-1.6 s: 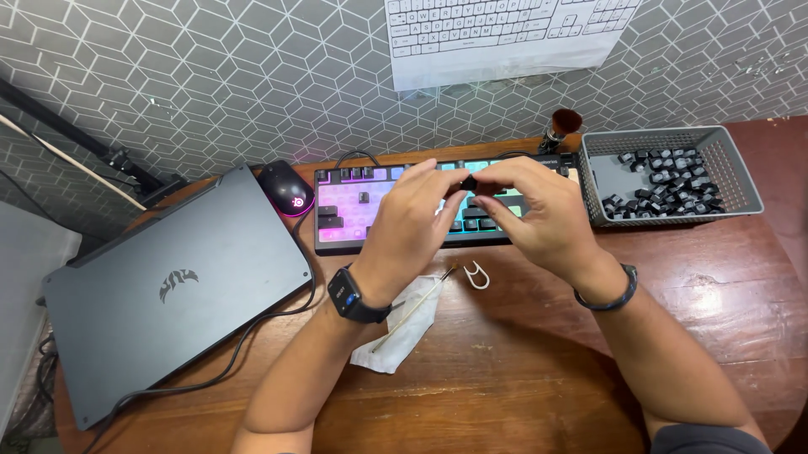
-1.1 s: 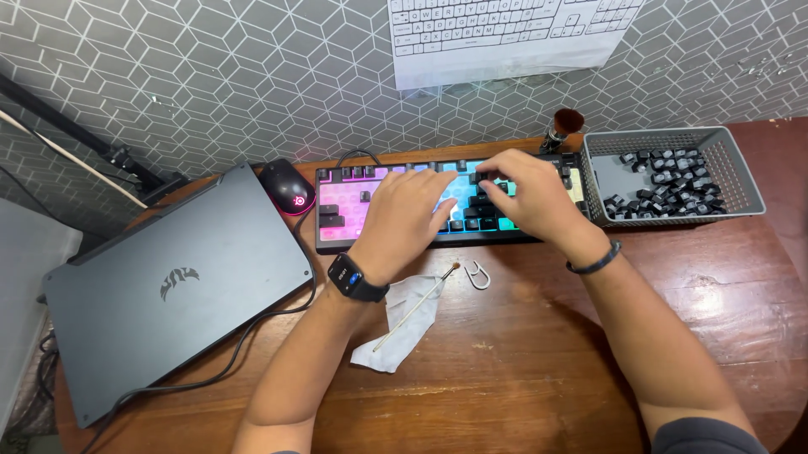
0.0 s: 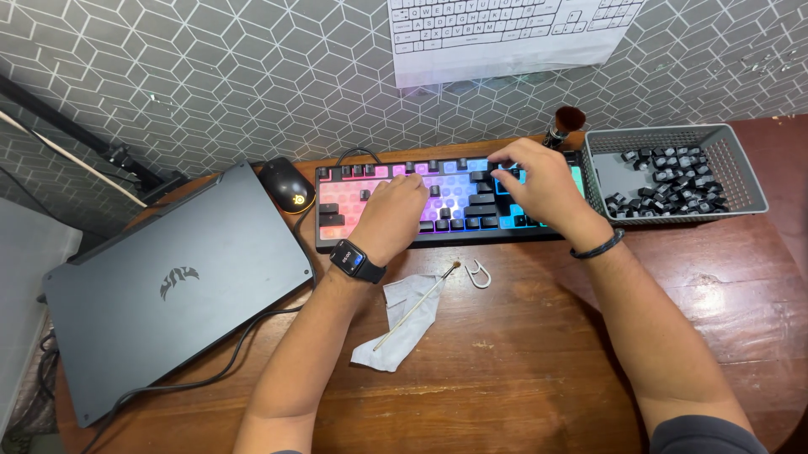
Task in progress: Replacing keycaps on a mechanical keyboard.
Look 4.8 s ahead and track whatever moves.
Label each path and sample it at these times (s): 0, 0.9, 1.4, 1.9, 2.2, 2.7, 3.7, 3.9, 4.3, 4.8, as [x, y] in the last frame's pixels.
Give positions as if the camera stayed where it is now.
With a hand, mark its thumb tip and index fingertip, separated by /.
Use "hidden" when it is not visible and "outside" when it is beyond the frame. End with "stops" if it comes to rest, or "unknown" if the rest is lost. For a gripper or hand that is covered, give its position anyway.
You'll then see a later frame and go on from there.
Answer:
small black keycap: [494, 166] [466, 197] [463, 200] [462, 200] hidden hidden [461, 200] stops
left hand: [409, 210]/[421, 203] [411, 208]/[426, 199] [417, 210]/[430, 197] [418, 211]/[431, 197] [419, 210]/[430, 198] [418, 210]/[430, 200] [409, 208]/[416, 206] [410, 207]/[418, 207] [413, 207]/[425, 204] [482, 211]/[482, 184]
right hand: [495, 173]/[496, 158] [468, 205]/[466, 193] [463, 208]/[460, 198] [465, 204]/[461, 197] [463, 203]/[462, 197] [458, 198]/[465, 197] [607, 181]/[614, 162] [614, 170]/[620, 149] [627, 174]/[627, 161] [525, 198]/[512, 166]

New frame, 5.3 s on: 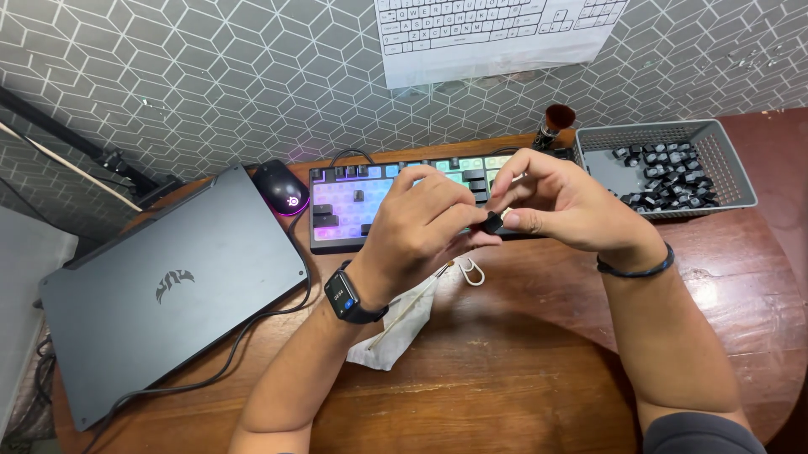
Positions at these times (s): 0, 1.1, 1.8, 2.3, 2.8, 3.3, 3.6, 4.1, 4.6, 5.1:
small black keycap: [492, 222] hidden [313, 189] [310, 185] [312, 187] [313, 187] hidden hidden hidden hidden
left hand: [496, 245]/[482, 217] [453, 216]/[464, 202] [315, 195]/[312, 182] [314, 191]/[310, 178] [312, 190]/[310, 177] [306, 176]/[310, 172] [313, 156]/[316, 156] [345, 160]/[352, 156] [375, 170]/[370, 165] [374, 171]/[369, 166]
right hand: [507, 221]/[501, 195] [473, 209]/[471, 184] [460, 213]/[455, 186] [457, 216]/[452, 189] [457, 218]/[452, 192] [511, 187]/[505, 158] [603, 166]/[611, 150] [586, 179]/[587, 164] [584, 175]/[582, 157] [603, 160]/[597, 143]

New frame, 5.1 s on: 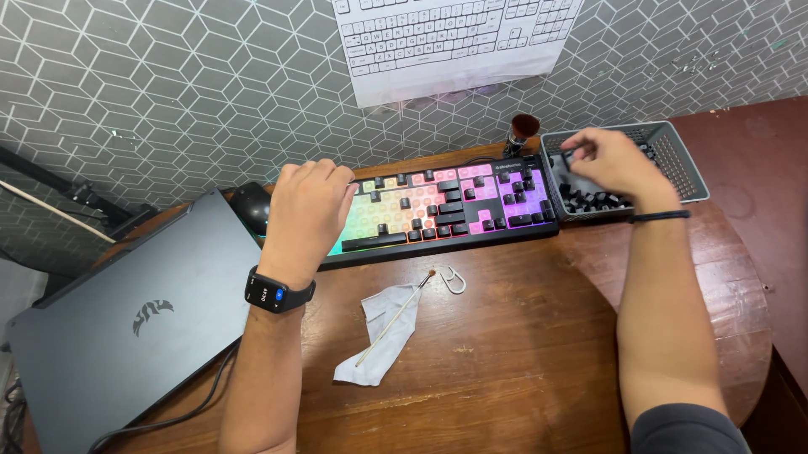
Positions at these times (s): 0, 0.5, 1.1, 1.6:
long black keycap: [581, 153] [504, 199] [456, 225] [535, 142]
left hand: [355, 188]/[349, 183] [450, 237]/[444, 204] [447, 241]/[442, 218] [440, 220]/[443, 189]
right hand: [573, 165]/[566, 149] [510, 200]/[511, 179] [476, 227]/[461, 213] [529, 162]/[524, 131]

